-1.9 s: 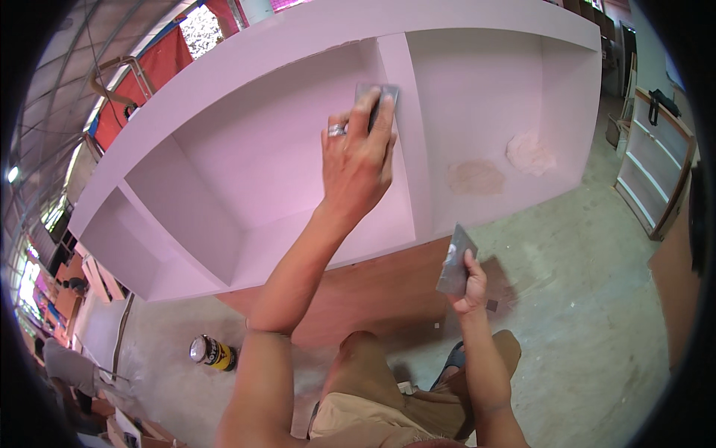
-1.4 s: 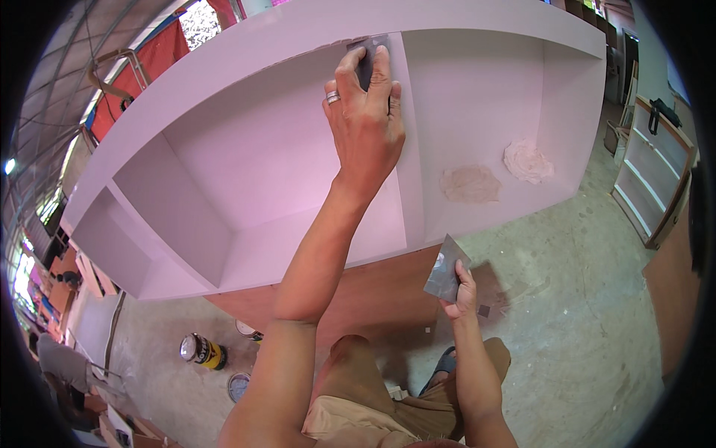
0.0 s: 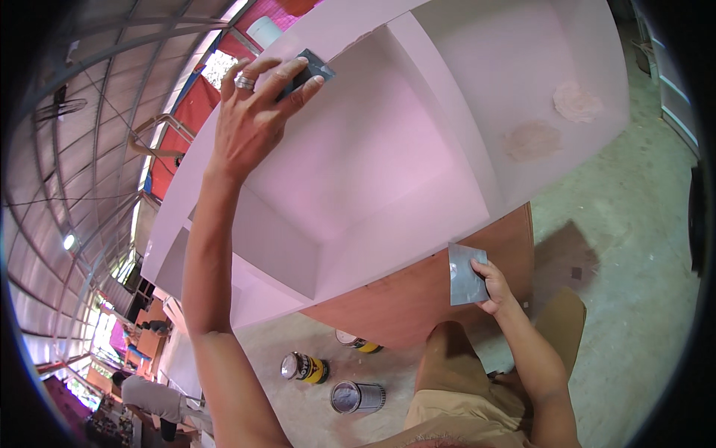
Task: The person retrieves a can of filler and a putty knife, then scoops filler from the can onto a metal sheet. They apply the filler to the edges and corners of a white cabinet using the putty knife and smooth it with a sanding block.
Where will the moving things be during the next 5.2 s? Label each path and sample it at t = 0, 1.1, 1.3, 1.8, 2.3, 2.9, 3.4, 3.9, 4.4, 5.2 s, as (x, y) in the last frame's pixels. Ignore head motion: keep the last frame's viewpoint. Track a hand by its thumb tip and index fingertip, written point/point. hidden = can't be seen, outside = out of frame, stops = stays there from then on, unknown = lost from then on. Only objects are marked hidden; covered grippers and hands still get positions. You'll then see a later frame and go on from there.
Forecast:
small dark putty knife: (304, 73) (373, 69) (377, 245) (401, 272) (325, 85) (357, 61) (372, 58) (435, 249) (435, 252) (344, 87)
square metal sheet: (468, 274) (482, 266) (464, 277) (466, 278) (495, 265) (499, 262) (499, 261) (491, 253) (482, 260) (496, 262)
left hand: (283, 98)/(320, 83) (334, 101)/(355, 82) (359, 242)/(374, 233) (405, 257)/(399, 255) (328, 92)/(325, 82) (360, 65)/(356, 57) (365, 77)/(365, 63) (418, 266)/(446, 254) (412, 270)/(443, 264) (382, 94)/(355, 72)
right hand: (473, 260)/(466, 256) (486, 250)/(475, 248) (476, 256)/(461, 251) (477, 257)/(463, 247) (504, 249)/(498, 245) (508, 246)/(501, 243) (507, 246)/(500, 241) (499, 235)/(491, 220) (488, 239)/(477, 224) (500, 249)/(496, 246)

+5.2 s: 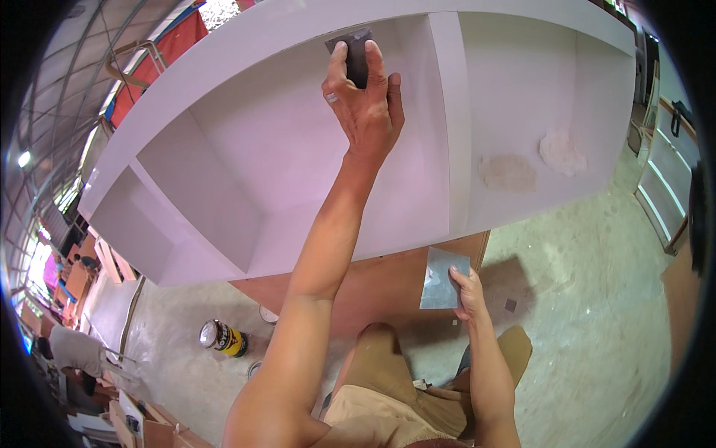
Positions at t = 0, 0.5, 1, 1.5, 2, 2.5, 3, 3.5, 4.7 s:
small dark putty knife: (355, 56) (356, 56) (330, 57) (306, 61) (321, 64) (348, 51) (390, 89) (364, 261) (356, 20)
square metal sheet: (444, 279) (452, 275) (454, 276) (453, 276) (455, 275) (456, 275) (457, 272) (410, 287) (430, 285)
left hand: (391, 78)/(377, 45) (383, 73)/(378, 42) (358, 72)/(352, 44) (342, 77)/(328, 49) (352, 78)/(341, 50) (375, 66)/(369, 38) (410, 119)/(412, 89) (337, 273)/(369, 267) (334, 25)/(379, 33)
right hand: (452, 267)/(448, 263) (461, 264)/(457, 259) (462, 264)/(458, 259) (462, 264)/(458, 260) (463, 263)/(459, 258) (464, 263)/(460, 258) (468, 259)/(461, 255) (426, 267)/(415, 259) (443, 271)/(433, 264)

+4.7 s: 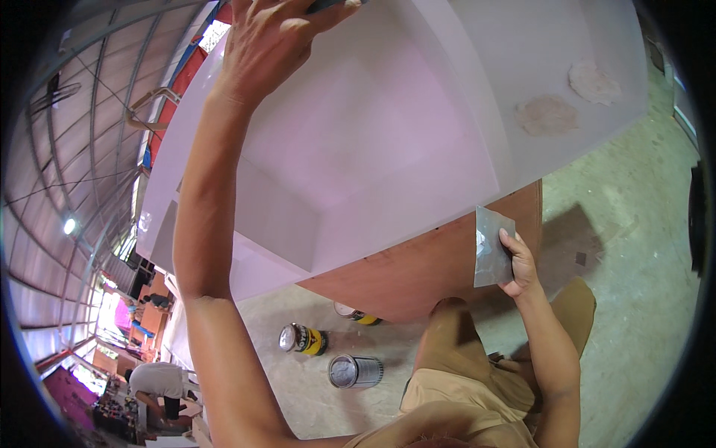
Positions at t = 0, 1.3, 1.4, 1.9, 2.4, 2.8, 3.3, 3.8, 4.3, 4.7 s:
small dark putty knife: (333, 3) (449, 236) (449, 235) (425, 186) (282, 85) (311, 64) (307, 64) (344, 41) (353, 30) (364, 20)
square metal sheet: (493, 248) (495, 251) (495, 251) (534, 226) (558, 215) stops
left hand: (316, 15)/(360, 8) (427, 252)/(462, 248) (427, 252)/(462, 249) (411, 207)/(427, 185) (323, 70)/(273, 69) (347, 58)/(306, 48) (345, 47)/(303, 41) (378, 38)/(340, 25) (386, 24)/(362, 9) (392, 17)/(376, 0)
right hand: (504, 231)/(493, 225) (501, 232)/(493, 218) (501, 232)/(493, 219) (544, 210)/(535, 198) (568, 198)/(560, 197) stops

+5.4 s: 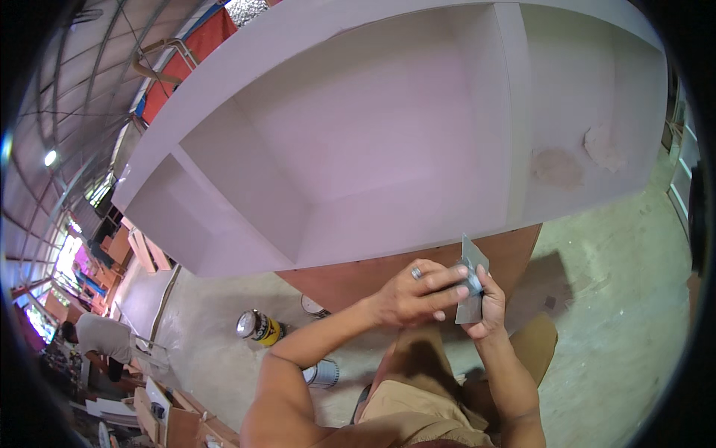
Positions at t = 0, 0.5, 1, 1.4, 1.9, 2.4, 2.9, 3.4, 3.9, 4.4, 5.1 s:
small dark putty knife: (459, 284) (277, 53) (310, 30) (376, 11) (418, 148) (438, 273) (440, 249) (479, 290) (477, 256) (505, 254) (471, 109)
square metal sheet: (472, 281) (478, 279) (487, 278) (487, 278) (493, 279) (471, 303) (533, 258) (507, 289) (535, 283) (549, 271) (541, 261)
left hand: (447, 314)/(463, 293) (248, 74)/(292, 65) (280, 45)/(328, 47) (335, 21)/(390, 28) outside/(470, 8) (439, 257)/(436, 258) (432, 238)/(433, 235) (463, 306)/(481, 269) (465, 271)/(480, 254) (480, 275)/(516, 269) (480, 129)/(470, 93)
right hand: (484, 261)/(469, 257) (488, 265)/(481, 258) (498, 265)/(491, 259) (499, 264)/(491, 258) (506, 266)/(496, 258) (489, 284)/(474, 263) (548, 259)/(555, 234) (524, 279)/(519, 262) (555, 271)/(546, 258) (563, 258)/(557, 245) (556, 251)/(550, 244)

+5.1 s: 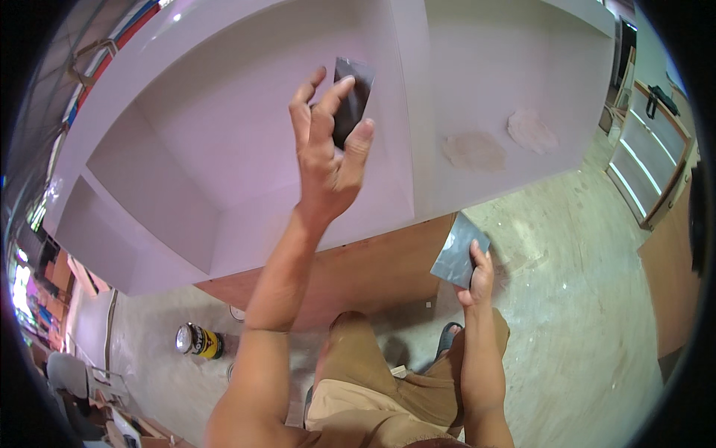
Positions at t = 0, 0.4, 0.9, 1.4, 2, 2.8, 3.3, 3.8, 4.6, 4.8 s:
small dark putty knife: (351, 101) (344, 26) (351, 16) (354, 16) (346, 14) (384, 118) (336, 288) (282, 271) (188, 13) outside
square metal sheet: (460, 252) (462, 256) (462, 256) (462, 254) (461, 253) (476, 248) (398, 285) (428, 271) (405, 293) (405, 294)
left hand: (364, 122)/(349, 83) (383, 31)/(336, 16) (382, 23)/(335, 6) (384, 26)/(351, 7) (370, 28)/(350, 8) (402, 156)/(377, 121) (338, 314)/(342, 294) (281, 296)/(284, 283) (176, 47)/(200, 23) (192, 31)/(218, 5)
right hand: (477, 241)/(469, 233) (476, 246)/(471, 240) (477, 246)/(471, 240) (476, 245)/(471, 239) (477, 245)/(471, 239) (491, 239)/(476, 235) (404, 268)/(383, 265) (437, 257)/(416, 251) (416, 280)/(406, 270) (416, 280)/(406, 272)

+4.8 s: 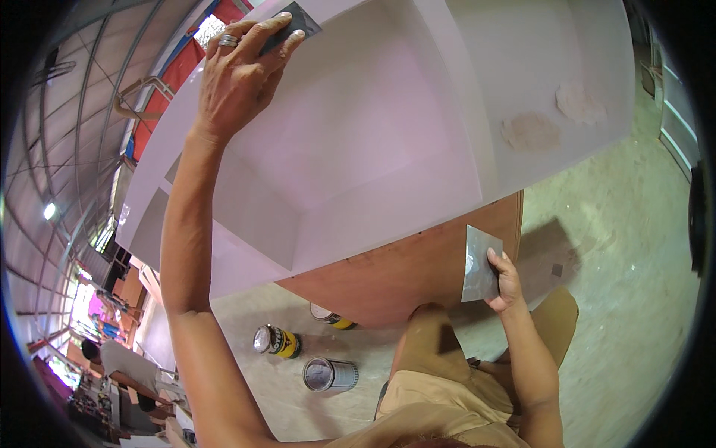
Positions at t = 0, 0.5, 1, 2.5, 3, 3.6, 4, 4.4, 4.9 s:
small dark putty knife: (288, 28) (319, 13) hidden (430, 247) (433, 219) (435, 177) (429, 217) (465, 236) (465, 203)
square metal sheet: (482, 264) (480, 266) (481, 265) (508, 247) (524, 232) (522, 235) (501, 271) (508, 266) (510, 268)
left hand: (281, 57)/(301, 37) (308, 37)/(327, 23) (341, 18)/(362, 6) (433, 242)/(438, 239) (430, 220)/(438, 212) (427, 176)/(420, 179) (430, 202)/(431, 200) (481, 232)/(464, 218) (478, 197)/(470, 189)
right hand: (491, 250)/(481, 245) (490, 249)/(480, 246) (491, 249)/(481, 244) (524, 232)/(513, 223) (538, 220)/(533, 208) (534, 223)/(527, 206) (511, 257)/(505, 247) (520, 253)/(512, 243) (521, 255)/(515, 245)

